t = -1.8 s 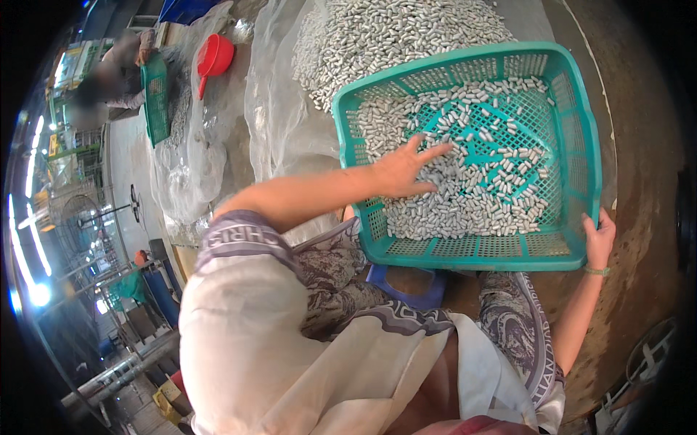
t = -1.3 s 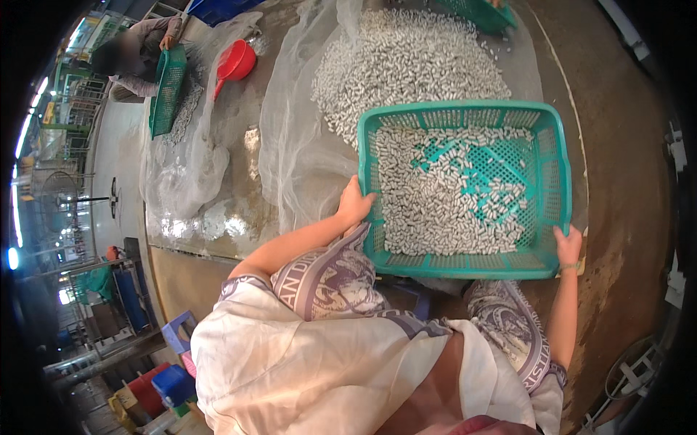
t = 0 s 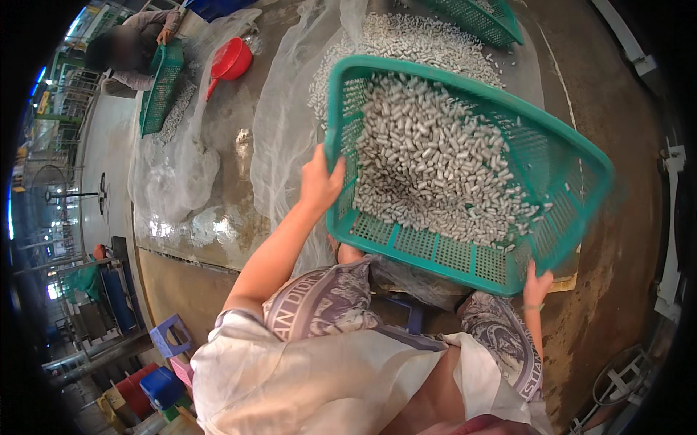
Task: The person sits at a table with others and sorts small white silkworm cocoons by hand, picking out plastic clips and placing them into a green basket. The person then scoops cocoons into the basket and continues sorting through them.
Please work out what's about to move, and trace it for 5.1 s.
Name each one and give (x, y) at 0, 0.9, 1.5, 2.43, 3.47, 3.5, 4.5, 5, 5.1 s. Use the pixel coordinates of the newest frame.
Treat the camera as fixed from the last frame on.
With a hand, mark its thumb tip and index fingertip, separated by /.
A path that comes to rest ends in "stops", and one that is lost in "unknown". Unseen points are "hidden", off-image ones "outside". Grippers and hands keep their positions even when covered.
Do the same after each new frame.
green plastic basket: (455, 176) (449, 186) (451, 194) stops
batch of white cocoons: (430, 163) (429, 210) (439, 216) (461, 210) (459, 208) (460, 208) (457, 203) (468, 200) (463, 198)
left hand: (344, 160)/(334, 146) (351, 159)/(339, 149) (394, 197)/(399, 153) (435, 238)/(456, 219) (452, 207)/(438, 180) (457, 203)/(445, 174) (425, 234)/(405, 217) (444, 261)/(470, 252) (462, 244)/(485, 239)

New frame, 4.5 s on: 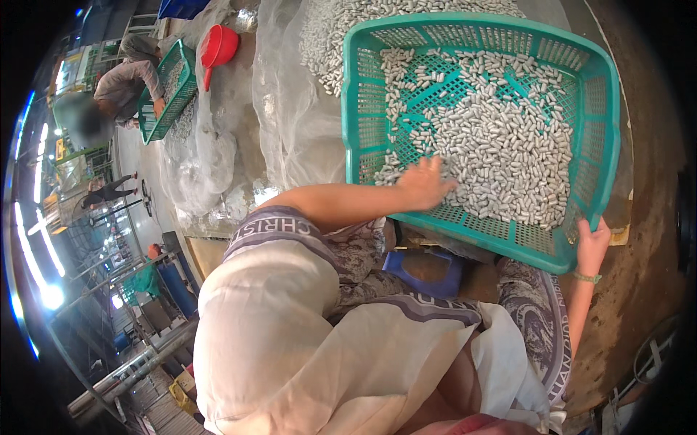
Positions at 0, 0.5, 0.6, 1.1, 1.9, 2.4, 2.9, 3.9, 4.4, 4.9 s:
batch of white cocoons: (490, 144) (501, 140) (495, 138) (494, 138) (491, 138) (492, 130) (493, 129) (485, 126) (480, 125) (486, 128)
left hand: (456, 183)/(432, 165) (479, 214)/(509, 204) (500, 193)/(526, 187) (472, 206)/(498, 198) (512, 127)/(533, 111) (518, 196)/(544, 187) (523, 203)/(544, 194) unknown

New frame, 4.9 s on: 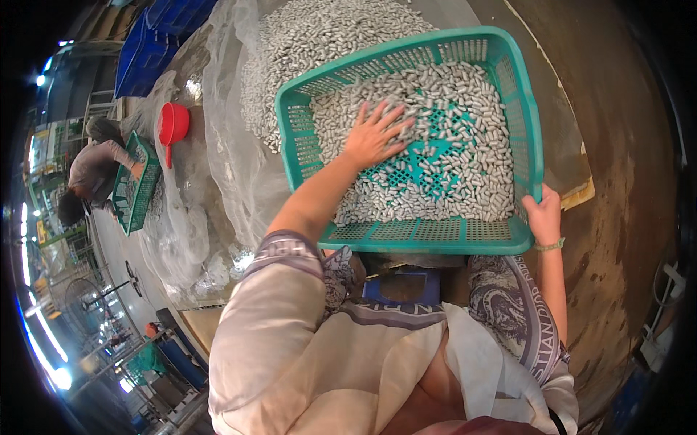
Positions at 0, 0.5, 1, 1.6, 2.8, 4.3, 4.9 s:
batch of white cocoons: (414, 144) (407, 142) (398, 143) (396, 141) (391, 135) (383, 137) (385, 143)
left hand: (405, 147)/(413, 122) (455, 165)/(471, 143) (497, 194)/(503, 168) (473, 200)/(495, 179) (461, 200)/(477, 183) (443, 163)/(460, 146) (487, 211)/(488, 208)

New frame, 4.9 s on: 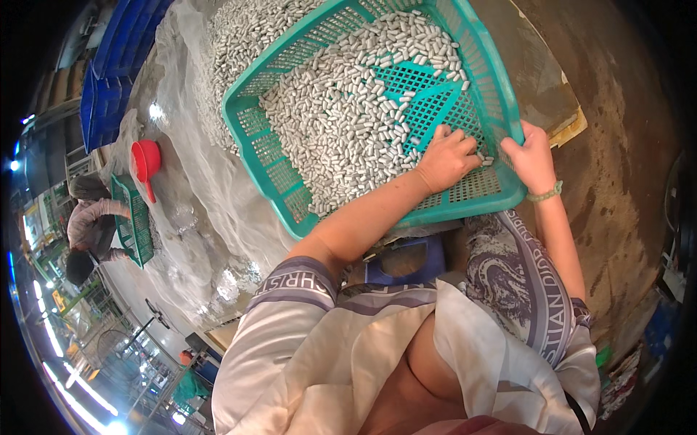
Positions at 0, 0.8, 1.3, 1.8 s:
batch of white cocoons: (346, 117) (344, 101) (341, 105) (340, 112)
left hand: (475, 167)/(475, 163) (436, 115)/(432, 109) (431, 163)/(435, 153) (443, 176)/(462, 163)

